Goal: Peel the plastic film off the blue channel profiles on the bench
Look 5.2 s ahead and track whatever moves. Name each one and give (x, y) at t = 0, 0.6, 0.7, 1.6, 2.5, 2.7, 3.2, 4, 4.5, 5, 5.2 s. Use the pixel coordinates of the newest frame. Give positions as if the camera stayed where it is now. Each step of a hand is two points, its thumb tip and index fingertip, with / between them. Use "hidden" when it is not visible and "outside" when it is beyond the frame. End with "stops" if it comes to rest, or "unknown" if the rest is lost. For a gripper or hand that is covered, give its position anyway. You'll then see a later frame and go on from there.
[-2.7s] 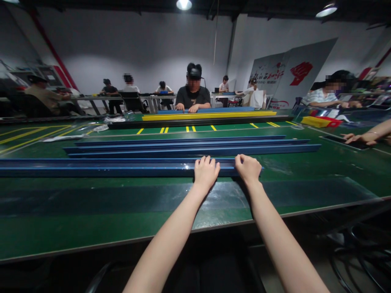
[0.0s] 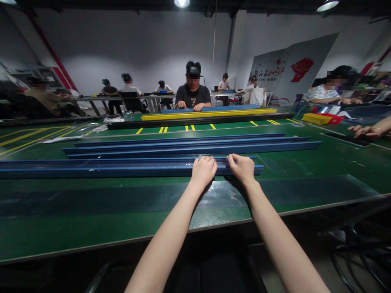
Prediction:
left hand: (215, 163)/(216, 163) (212, 159)/(211, 161) (215, 162)/(216, 161) (218, 164)/(218, 163) (223, 167)/(219, 163) (224, 169)/(218, 164) (224, 170)/(219, 165) (222, 171)/(220, 165) (222, 172)/(221, 167) (226, 173)/(222, 167) (227, 173)/(222, 167)
right hand: (229, 156)/(229, 161) (228, 158)/(227, 160) (226, 160)/(223, 159) (228, 158)/(227, 163) (234, 155)/(232, 160) (236, 154)/(232, 158) (269, 156)/(262, 157) (259, 161)/(259, 168) (261, 162)/(259, 168) unknown

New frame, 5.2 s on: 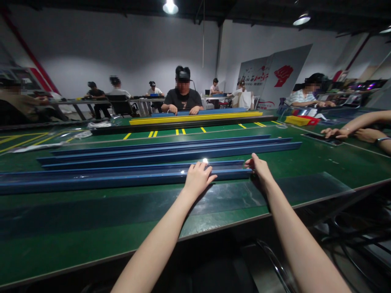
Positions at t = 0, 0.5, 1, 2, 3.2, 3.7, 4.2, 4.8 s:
right hand: (251, 154)/(246, 163) (244, 159)/(246, 166) (243, 161)/(245, 165) (243, 162)/(244, 165) (243, 162)/(244, 165) (243, 161)/(244, 165) (243, 162)/(245, 165) (245, 165)/(245, 166)

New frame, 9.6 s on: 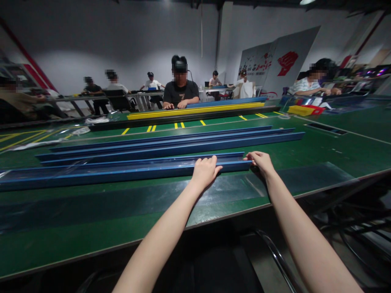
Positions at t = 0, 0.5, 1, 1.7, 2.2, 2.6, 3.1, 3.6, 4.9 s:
left hand: (222, 167)/(215, 162) (222, 167)/(215, 163) (222, 168)/(214, 166) (222, 168)/(215, 167) (222, 168)/(215, 166) (222, 168)/(215, 166) (221, 167)/(214, 167) (221, 168)/(214, 167) (206, 172)/(198, 166)
right hand: (249, 156)/(246, 157) (249, 156)/(247, 156) (249, 155)/(247, 156) (249, 156)/(246, 156) (249, 156)/(246, 156) (249, 155)/(246, 156) (249, 155)/(247, 155) (249, 154)/(246, 156) (217, 155)/(219, 162)

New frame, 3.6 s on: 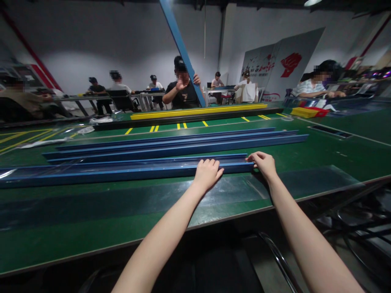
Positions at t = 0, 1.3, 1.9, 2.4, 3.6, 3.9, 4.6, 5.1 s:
long blue channel profile in clear plastic film: (117, 172) (115, 171) (116, 166) (120, 164) stops
left hand: (223, 169)/(217, 168) (208, 173)/(201, 167) (196, 168)/(192, 160) (195, 164)/(191, 158) (196, 163)/(189, 159) stops
right hand: (252, 156)/(248, 158) (219, 156)/(222, 163) (217, 150)/(221, 157) (214, 150)/(217, 156) (211, 150)/(216, 157) (209, 153)/(213, 158) (208, 157)/(210, 156) (206, 158)/(209, 157)

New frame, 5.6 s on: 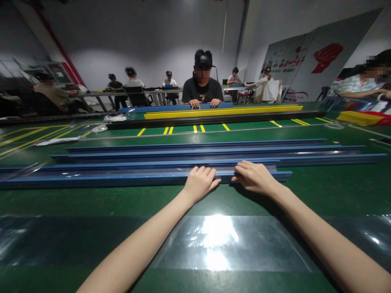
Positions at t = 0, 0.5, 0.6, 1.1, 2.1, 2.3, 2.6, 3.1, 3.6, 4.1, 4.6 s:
long blue channel profile in clear plastic film: (129, 178) (146, 177) (147, 177) (148, 177) (159, 176) stops
right hand: (234, 176)/(239, 178) (252, 176)/(259, 176) (252, 176)/(258, 176) (234, 178)/(239, 177) (246, 175)/(252, 176) (243, 177)/(248, 176) (241, 179)/(241, 175) (241, 179)/(238, 173) (241, 178)/(236, 173) (240, 180)/(232, 171) (238, 181)/(230, 170)

